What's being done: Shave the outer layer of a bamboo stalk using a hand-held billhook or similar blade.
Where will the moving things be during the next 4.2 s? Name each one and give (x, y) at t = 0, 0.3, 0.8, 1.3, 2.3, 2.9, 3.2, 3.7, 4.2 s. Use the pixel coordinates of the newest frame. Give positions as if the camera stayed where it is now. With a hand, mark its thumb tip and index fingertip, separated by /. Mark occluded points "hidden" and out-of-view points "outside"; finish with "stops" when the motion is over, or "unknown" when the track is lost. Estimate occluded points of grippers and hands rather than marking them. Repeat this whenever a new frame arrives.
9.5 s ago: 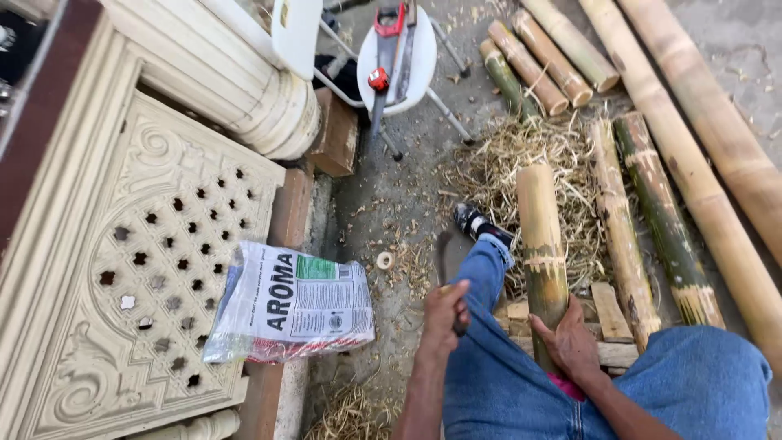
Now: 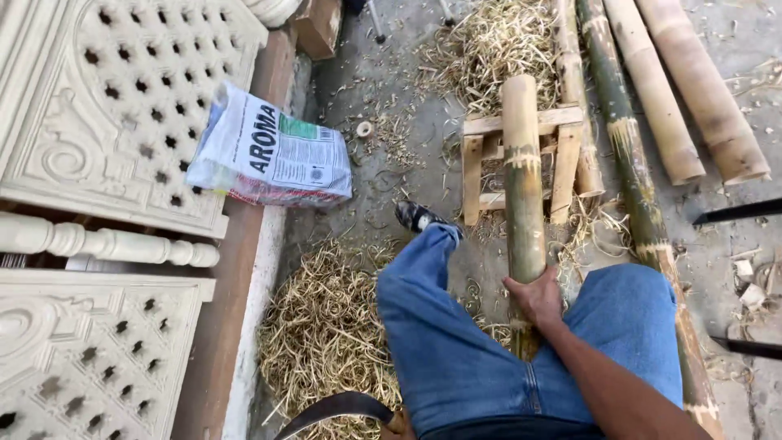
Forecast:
curved billhook with wooden handle: (348, 405) (432, 357) (484, 336) (470, 352) (415, 336) (504, 266) (528, 263) (511, 228) (487, 139)
partly shaved green bamboo stalk: (524, 214) (518, 221) (503, 221) stops
left hand: (405, 404)/(401, 411) (451, 421)/(433, 399) (463, 396)/(456, 383) (462, 406)/(457, 398) (432, 390)/(420, 381) (486, 307)/(466, 317) (506, 285)/(487, 290) (490, 230)/(475, 235) (470, 143)/(455, 151)
right hand: (505, 280)/(547, 268) (520, 301)/(546, 281) (590, 398)/(594, 390) (603, 411)/(614, 416) (605, 401)/(631, 415) (704, 267)/(697, 266) (565, 257)/(567, 254) (530, 233)/(543, 229) (503, 142)/(513, 147)

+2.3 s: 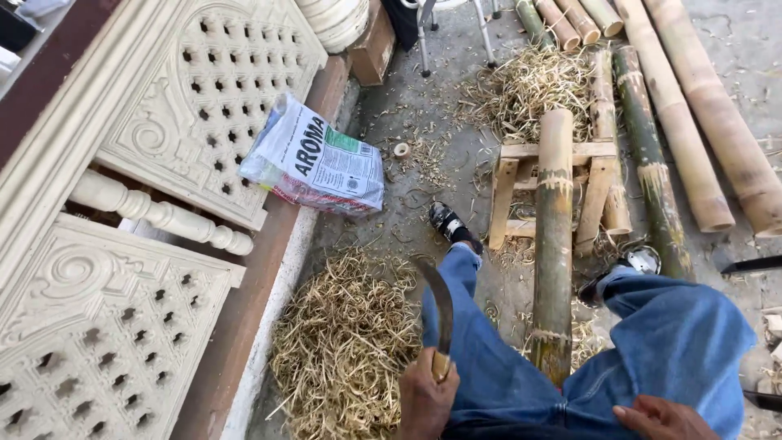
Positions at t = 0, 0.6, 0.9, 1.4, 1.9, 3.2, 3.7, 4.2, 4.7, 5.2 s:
curved billhook with wooden handle: (442, 312) (533, 246) (554, 258) (538, 231) (521, 151) (522, 268) (519, 132) (526, 190) (520, 239) (524, 138)
left hand: (454, 362)/(443, 354) (514, 281)/(494, 291) (532, 272)/(513, 279) (518, 228)/(503, 233) (504, 152)/(490, 159) (506, 258)/(490, 256) (506, 135)/(494, 137) (510, 190)/(496, 193) (502, 234)/(489, 237) (514, 140)/(498, 144)
right hand: (623, 410)/(649, 427) (727, 276)/(722, 277) (590, 257)/(592, 257) (557, 238)/(569, 237) (536, 155)/(545, 161) (541, 284)/(557, 294) (533, 138)/(545, 138) (537, 197)/(557, 204) (540, 250)/(551, 260) (538, 145)/(543, 146)

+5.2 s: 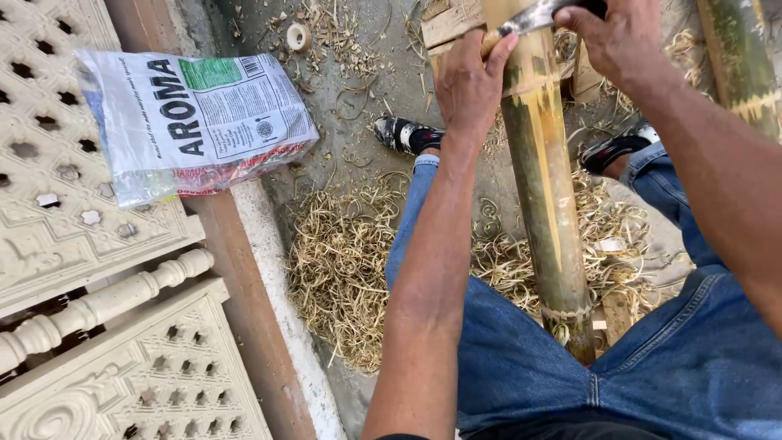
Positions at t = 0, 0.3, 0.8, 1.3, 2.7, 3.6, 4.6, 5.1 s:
curved billhook with wooden handle: (534, 17) (561, 92) (572, 241) (541, 41) (520, 42) (547, 180) (568, 220) (543, 88)
left hand: (516, 41)/(488, 46) (539, 116)/(510, 119) (557, 250)/(535, 247) (519, 67)/(496, 70) (506, 61)/(485, 54) (524, 196)/(509, 196) (546, 235)/(528, 228) (522, 110)/(515, 104)
right hand: (564, 20)/(572, 11) (583, 94)/(605, 96) (600, 236)/(630, 240) (573, 46)/(592, 39) (553, 47)/(562, 24) (575, 179)/(596, 183) (595, 225)/(625, 235) (569, 88)/(593, 92)

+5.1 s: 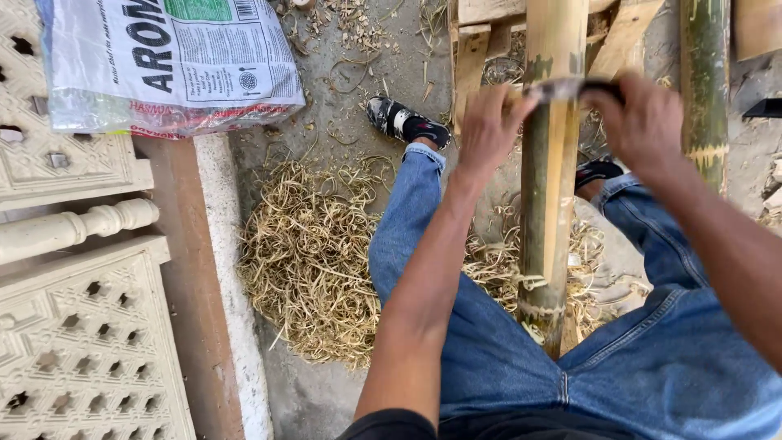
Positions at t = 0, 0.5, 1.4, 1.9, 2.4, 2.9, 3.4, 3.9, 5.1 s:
curved billhook with wooden handle: (558, 89) (570, 61) (548, 112) (561, 57) (564, 247) (548, 81) (550, 54) (560, 214) (464, 166)
left hand: (533, 108)/(525, 101) (543, 81)/(522, 77) (523, 124)/(526, 116) (531, 78)/(532, 61) (537, 252)/(535, 242) (525, 93)/(519, 84) (525, 69)/(524, 52) (533, 220)/(524, 204) (432, 237)/(442, 249)
right hand: (587, 93)/(606, 103) (602, 72)/(627, 74) (577, 124)/(597, 125) (591, 70)/(622, 67) (583, 261)/(605, 272) (576, 88)/(598, 93) (581, 64)/(607, 69) (578, 228)/(606, 245) (517, 252)/(543, 232)

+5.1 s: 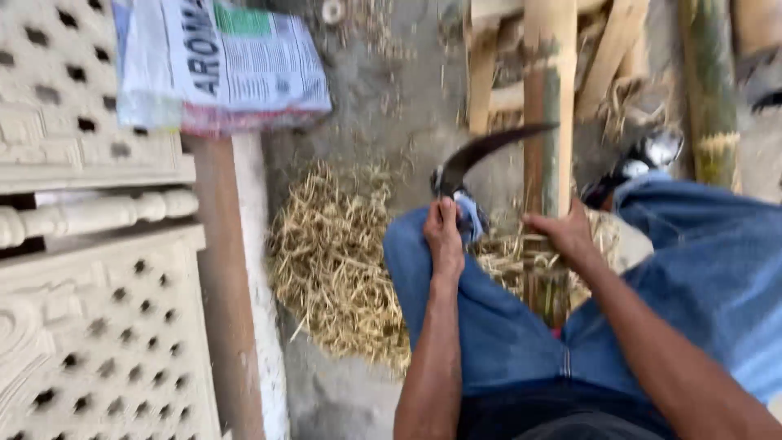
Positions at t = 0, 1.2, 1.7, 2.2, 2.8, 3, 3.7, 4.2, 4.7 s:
curved billhook with wooden handle: (477, 149) (575, 43) (571, 219) (569, 37) (576, 54) (575, 116) (558, 67) (562, 32) (566, 170)
left hand: (446, 214)/(455, 228) (555, 50)/(525, 47) (562, 225)/(537, 216) (545, 48)/(520, 49) (557, 62)/(528, 58) (554, 126)/(529, 121) (535, 78)/(515, 75) (541, 49)/(513, 48) (550, 179)/(528, 172)
right hand: (527, 234)/(552, 218) (588, 56)/(605, 66) (585, 236)/(591, 237) (586, 44)/(591, 50) (588, 64)/(603, 69) (586, 124)/(601, 130) (574, 69)/(582, 74) (581, 35)/(592, 34) (582, 178)/(596, 186)

